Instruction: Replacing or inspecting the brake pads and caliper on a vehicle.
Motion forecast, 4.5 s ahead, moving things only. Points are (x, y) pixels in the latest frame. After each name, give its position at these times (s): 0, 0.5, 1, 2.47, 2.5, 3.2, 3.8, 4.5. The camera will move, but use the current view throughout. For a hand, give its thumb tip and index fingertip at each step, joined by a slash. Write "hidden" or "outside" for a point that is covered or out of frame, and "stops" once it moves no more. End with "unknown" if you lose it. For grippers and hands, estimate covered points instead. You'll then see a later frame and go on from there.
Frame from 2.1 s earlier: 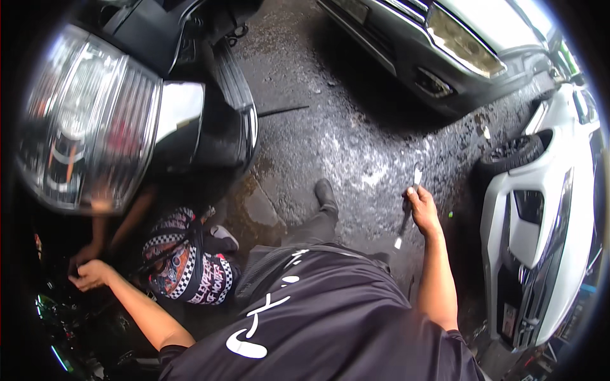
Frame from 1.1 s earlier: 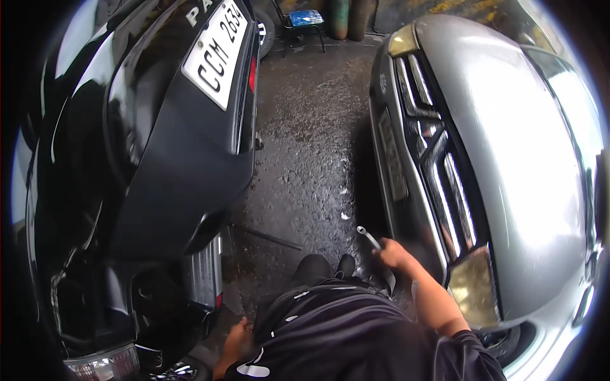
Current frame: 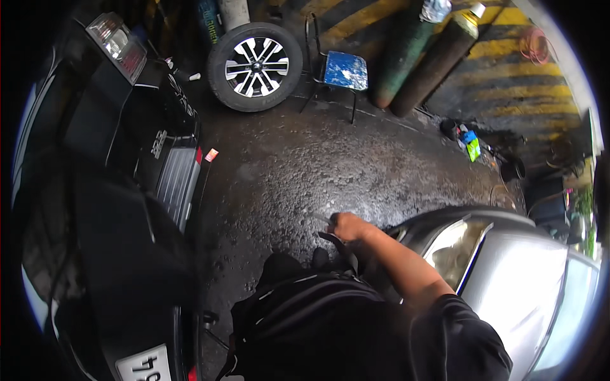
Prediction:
silver offset box-end wrench: (335, 224) hidden hidden (161, 79) (160, 81) (147, 112) (155, 151) hidden
left hand: (240, 307)/(245, 311) (244, 234)/(244, 239) (245, 196)/(247, 201) (159, 93)/(162, 100) (153, 95)/(158, 101) (136, 127)/(135, 128) (150, 158)/(148, 162) (139, 163)/(140, 166)
right hand: (327, 226)/(337, 224) (368, 181)/(381, 181) (328, 114)/(336, 117) (159, 79)/(161, 81) (158, 80)/(161, 83) (140, 112)/(142, 117) (115, 142)/(110, 144) (109, 145)/(107, 149)

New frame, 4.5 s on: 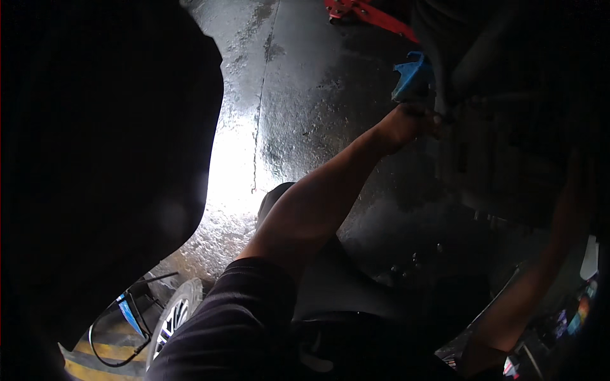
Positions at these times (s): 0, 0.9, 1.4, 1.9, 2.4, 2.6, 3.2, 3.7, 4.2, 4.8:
silver offset box-end wrench: hidden hidden hidden (423, 122) (421, 122) (404, 120) (412, 120) stops
left hand: (439, 124)/(439, 124) (445, 118)/(448, 116) (462, 121)/(452, 126) (471, 123)/(455, 123) (468, 128)/(467, 119) (452, 117)/(446, 117) (463, 118)/(458, 120) (462, 119)/(457, 116) (460, 115)/(447, 127) (463, 117)/(450, 129)
right hand: (575, 170)/(578, 148) (573, 156)/(582, 146) (523, 242)/(530, 224) (400, 121)/(391, 113) (407, 97)/(388, 91) (378, 81)/(358, 82) (387, 89)/(373, 78) (382, 88)/(365, 81) (373, 88)/(361, 81) (400, 95)/(384, 85)

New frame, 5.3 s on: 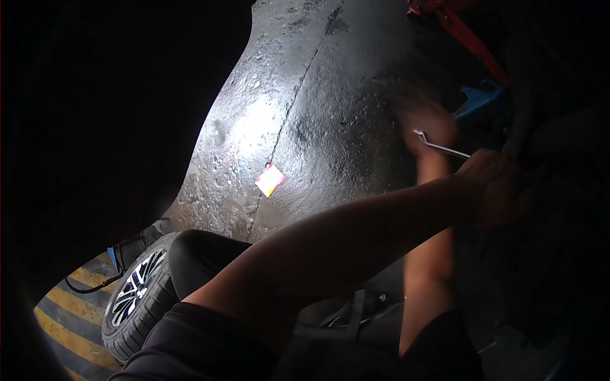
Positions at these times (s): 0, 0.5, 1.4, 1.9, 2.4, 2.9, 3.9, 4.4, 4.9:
silver offset box-end wrench: (462, 155) (437, 136) (435, 98) (443, 122) (470, 155) (449, 113) (459, 108) (490, 101) (463, 92)
left hand: (528, 190)/(503, 191) (518, 194)/(498, 187) (482, 153)/(494, 160) (498, 162)/(498, 160) (505, 172)/(493, 168) (496, 162)/(490, 156) (501, 153)/(497, 162) (507, 158)/(505, 151) (502, 139)/(501, 135)
right hand: (433, 91)/(411, 70) (337, 205)/(333, 195) unknown

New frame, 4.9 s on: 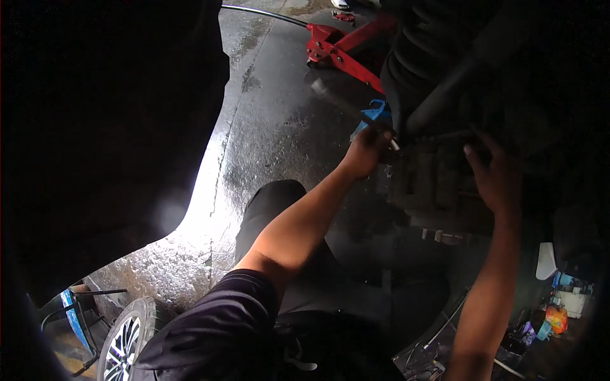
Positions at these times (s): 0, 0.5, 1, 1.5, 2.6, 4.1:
silver offset box-end wrench: (356, 113) (354, 143) (369, 155) (357, 157) (360, 115) (356, 125)
left hand: (389, 133)/(390, 132) (388, 138)/(387, 141) (389, 140)/(409, 147) (385, 137)/(404, 146) (398, 142)/(391, 130) (399, 160)/(410, 160)
right hand: (470, 146)/(477, 126) (470, 145)/(477, 126) (470, 146)/(476, 127) (471, 143)/(479, 127) (471, 145)/(478, 127) (340, 115)/(346, 109)

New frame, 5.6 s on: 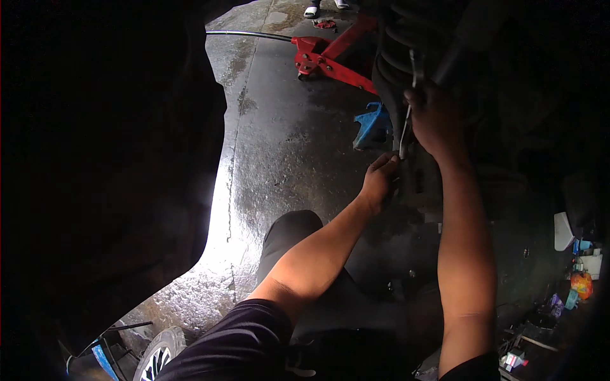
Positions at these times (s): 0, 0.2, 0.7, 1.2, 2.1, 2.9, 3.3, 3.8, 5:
silver offset box-end wrench: (411, 105) (402, 101) (349, 148) (427, 114) (415, 109) (338, 144) hidden hidden (320, 121)
left hand: (396, 153)/(405, 153) (392, 147)/(400, 145) (396, 159)/(406, 155) (397, 157)/(406, 152) (394, 154)/(404, 153) (393, 165)/(391, 152) (365, 150)/(366, 141) (405, 160)/(400, 128) (365, 138)/(363, 135)
right hand: (406, 88)/(413, 87) (400, 82)/(406, 80) (318, 141)/(322, 139) (431, 96)/(435, 93) (416, 98)/(421, 94) (313, 139)/(318, 141) (315, 133)/(317, 132) (488, 146)/(494, 143) (487, 159)/(489, 161)

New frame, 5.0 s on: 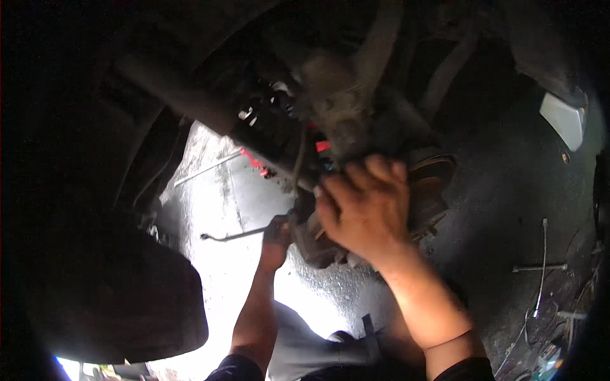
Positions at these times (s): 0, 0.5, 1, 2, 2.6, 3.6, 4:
silver offset box-end wrench: (249, 232) (300, 231) (295, 224) (317, 284) (425, 266) (224, 316) hidden
left hand: (289, 221)/(293, 216) (307, 212)/(326, 201) (311, 209)/(320, 202) (296, 245)/(305, 233) (313, 207)/(328, 204) (314, 210)/(331, 201) (313, 216)/(327, 206)
right hand: (325, 194)/(335, 189) (347, 169)/(355, 159) (359, 155)/(367, 140) (298, 296)/(304, 285) (422, 269)/(423, 265) (225, 340)/(218, 329) (265, 316)/(256, 298)

